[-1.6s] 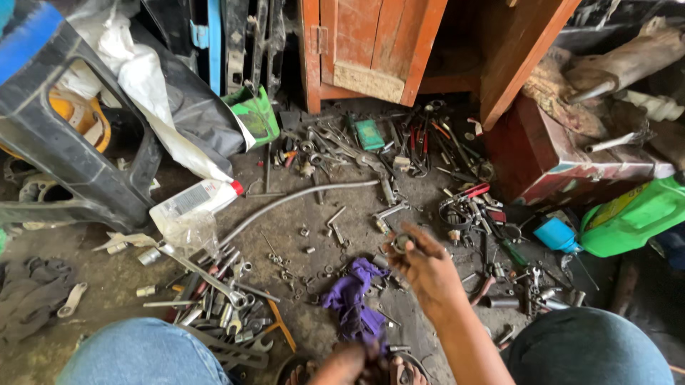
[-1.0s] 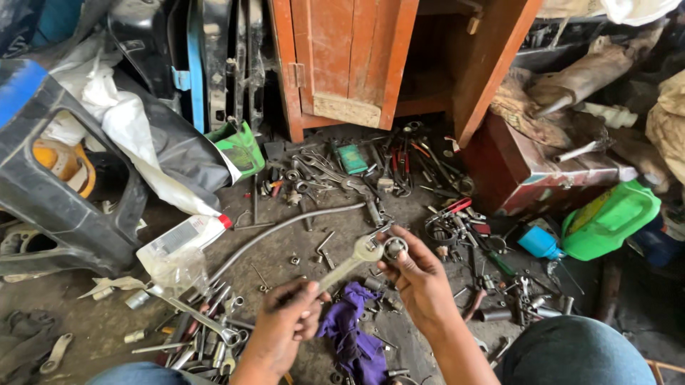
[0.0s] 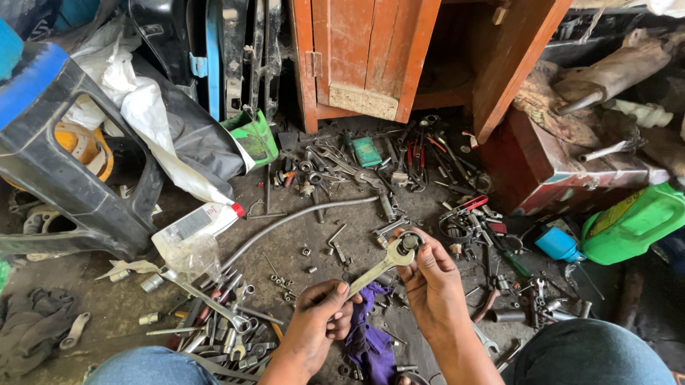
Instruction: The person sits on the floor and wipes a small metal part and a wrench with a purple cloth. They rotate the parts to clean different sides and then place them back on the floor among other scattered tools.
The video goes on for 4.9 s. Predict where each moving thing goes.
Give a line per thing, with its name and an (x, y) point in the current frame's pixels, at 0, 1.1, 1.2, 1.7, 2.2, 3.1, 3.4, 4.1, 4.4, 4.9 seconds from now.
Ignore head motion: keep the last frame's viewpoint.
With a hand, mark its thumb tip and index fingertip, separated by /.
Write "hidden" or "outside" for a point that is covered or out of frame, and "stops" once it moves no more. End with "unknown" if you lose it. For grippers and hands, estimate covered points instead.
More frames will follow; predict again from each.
silver open-end wrench: (370, 276) (391, 279) (392, 280) (369, 280) (353, 288) (345, 295) (342, 297) stops
small metal part with round bearing: (410, 244) (414, 239) (415, 238) (379, 257) (362, 264) (350, 270) (344, 273) stops
left hand: (345, 285)/(355, 302) (367, 298)/(384, 314) (377, 303)/(389, 318) (365, 280)/(374, 303) (348, 271)/(365, 295) (335, 266)/(358, 280) (332, 267)/(346, 263) (336, 275)/(337, 275) (334, 274)/(327, 281) (341, 276)/(333, 272)
right hand: (425, 245)/(411, 232) (431, 244)/(422, 224) (432, 244)/(423, 222) (393, 260)/(386, 238) (376, 270)/(366, 247) (363, 276)/(353, 255) (364, 278)/(348, 256) (343, 296)/(340, 258) (343, 295)/(339, 260) (345, 293)/(345, 253)

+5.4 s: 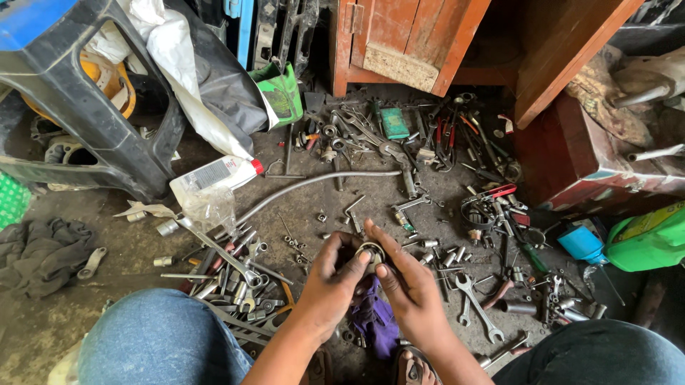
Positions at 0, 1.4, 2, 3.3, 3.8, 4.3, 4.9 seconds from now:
silver open-end wrench: (364, 274) (368, 301) (371, 319) (358, 264) (275, 239) (285, 246) (332, 170)
small metal part with round bearing: (369, 257) (379, 272) (391, 282) (387, 260) (402, 265) (401, 265) (407, 269)
left hand: (365, 254)/(360, 240) (370, 266)/(375, 262) (376, 272)/(388, 275) (365, 259)/(362, 249) (279, 241)/(281, 226) (263, 244)/(251, 236) (303, 208)/(290, 202)
right hand: (375, 269)/(375, 227) (391, 269)/(387, 260) (408, 284)/(403, 261) (397, 257)/(383, 255) (409, 260)/(400, 261) (412, 258)/(402, 259) (418, 258)/(407, 259)

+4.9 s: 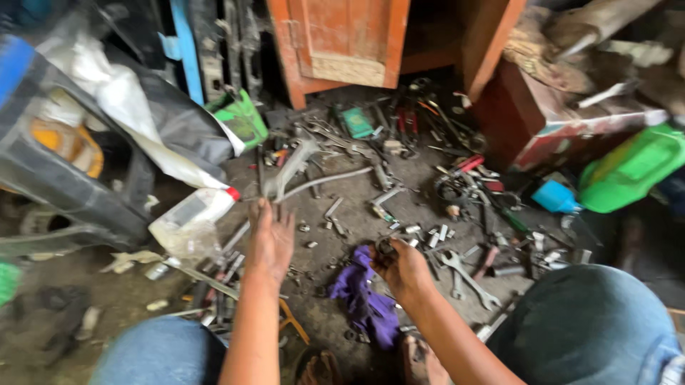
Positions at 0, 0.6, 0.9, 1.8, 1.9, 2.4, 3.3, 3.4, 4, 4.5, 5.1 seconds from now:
silver open-end wrench: (291, 169) (339, 136) stops
small metal part with round bearing: (383, 251) (333, 255) (320, 257) (323, 246) (327, 245) (365, 239) (360, 247) (358, 247) (346, 245) (337, 244) (355, 243)
purple cloth: (365, 297) (365, 297) (352, 295) (355, 242) (361, 249) (353, 277) (344, 257) (342, 252) (331, 258) (335, 239) (331, 233)
left hand: (272, 210)/(262, 207) (341, 251)/(338, 250) (327, 245)/(327, 246) (328, 242)/(327, 238) (338, 245)/(333, 236) (372, 242)/(373, 230) (354, 240)/(366, 245) (351, 240)/(364, 246) (351, 232)/(365, 241) (346, 232)/(340, 235) (360, 247)/(360, 243)
right hand: (392, 239)/(382, 242) (365, 266)/(373, 263) (363, 300)/(365, 295) (395, 201)/(394, 204) (416, 210)/(409, 204) (397, 247)/(389, 227) (366, 263)/(375, 238) (367, 261)/(373, 238) (365, 253)/(371, 233) (366, 240)/(366, 240) (368, 240)/(367, 238)

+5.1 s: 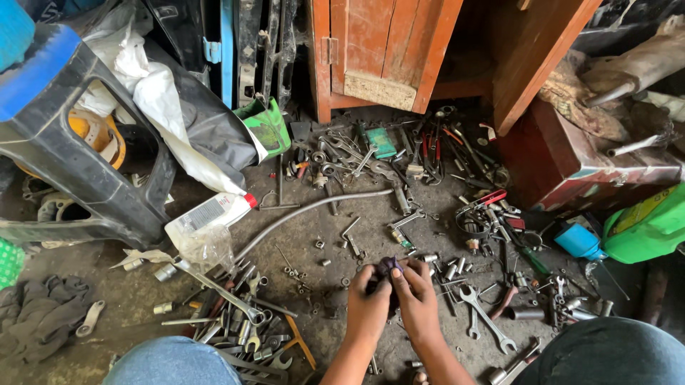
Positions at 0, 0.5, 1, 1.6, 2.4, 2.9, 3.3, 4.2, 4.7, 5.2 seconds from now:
small metal part with round bearing: (380, 275) (376, 274) (372, 273) (372, 259) (393, 271) hidden hidden (405, 315) (412, 307) (397, 290)
purple cloth: (386, 278) (381, 294) (411, 282) (415, 270) (407, 285) (402, 317) (402, 321) (409, 340) (413, 323) (406, 307)
left hand: (386, 280)/(385, 276) (372, 267)/(368, 271) (366, 257)/(373, 256) (363, 251)/(380, 244) (392, 263)/(395, 254) (403, 277)/(398, 292) (405, 282)/(394, 296) (409, 281)/(398, 300) (410, 273)/(398, 297) (387, 260)/(384, 283)
right hand: (395, 273)/(392, 271) (391, 280)/(389, 285) (442, 255)/(427, 257) (435, 264)/(428, 246) (412, 273)/(406, 261) (412, 295)/(413, 285) (412, 313)/(405, 292) (416, 314)/(415, 311) (430, 269)/(409, 274) (424, 272)/(413, 273)

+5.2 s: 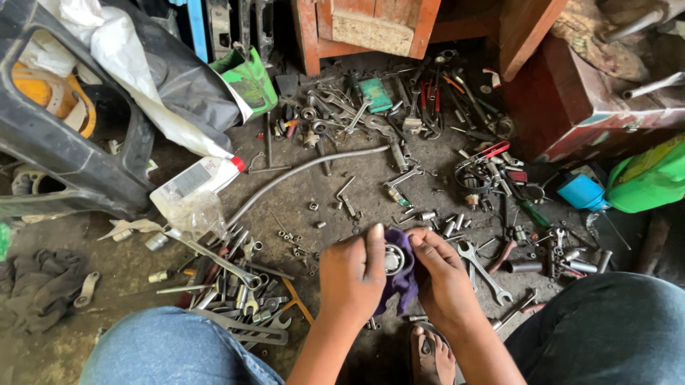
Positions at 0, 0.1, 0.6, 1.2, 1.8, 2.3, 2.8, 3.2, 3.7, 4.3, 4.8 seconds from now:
small metal part with round bearing: (391, 260) (385, 258) (383, 264) (381, 270) (409, 255) (404, 265) (406, 264) (410, 256) (421, 253) (415, 254) (383, 243)
purple cloth: (400, 276) (400, 267) (393, 287) (396, 274) (408, 281) (409, 295) (427, 275) (421, 283) (425, 292) (427, 282) (433, 290)
left hand: (379, 229)/(376, 253) (374, 227)/(372, 250) (354, 223)/(352, 247) (364, 233)/(363, 274) (396, 254)/(404, 263) (385, 247)/(399, 254) (381, 240)/(417, 250) (401, 251)/(409, 258) (430, 274)/(420, 232) (413, 253)/(403, 251) (361, 237)/(395, 230)
right hand: (419, 239)/(408, 240) (431, 234)/(421, 238) (427, 246)/(415, 253) (381, 296)/(397, 261) (407, 265)/(425, 255) (403, 283)/(407, 251) (399, 290)/(411, 248) (410, 265)/(426, 230) (443, 242)/(434, 228) (438, 252)/(444, 238) (454, 252)/(461, 232)

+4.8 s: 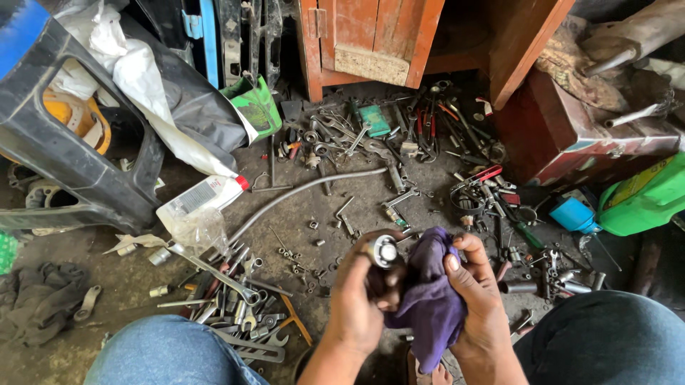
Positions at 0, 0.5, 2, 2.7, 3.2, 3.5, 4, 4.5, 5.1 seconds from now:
small metal part with round bearing: (384, 252) (379, 254) (372, 254) (376, 257) (399, 260) (414, 264) (393, 267) (395, 264) (397, 260)
purple cloth: (430, 297) (414, 283) (394, 274) (432, 293) (410, 271) (410, 284) (411, 277) (424, 286) (445, 280)
left hand: (363, 246)/(395, 240) (359, 249)/(388, 245) (359, 252)/(380, 244) (355, 243)/(393, 246) (408, 265)/(397, 258) (403, 256)/(402, 259) (377, 249)/(400, 253) (412, 259)/(427, 256) (382, 244)/(400, 255)
right hand: (450, 262)/(456, 243) (426, 282)/(419, 284) (416, 297)/(403, 301) (461, 285)/(454, 230) (410, 289)/(443, 223) (409, 283)/(420, 247) (401, 296)/(428, 242) (428, 275)/(437, 243) (466, 257)/(444, 249)

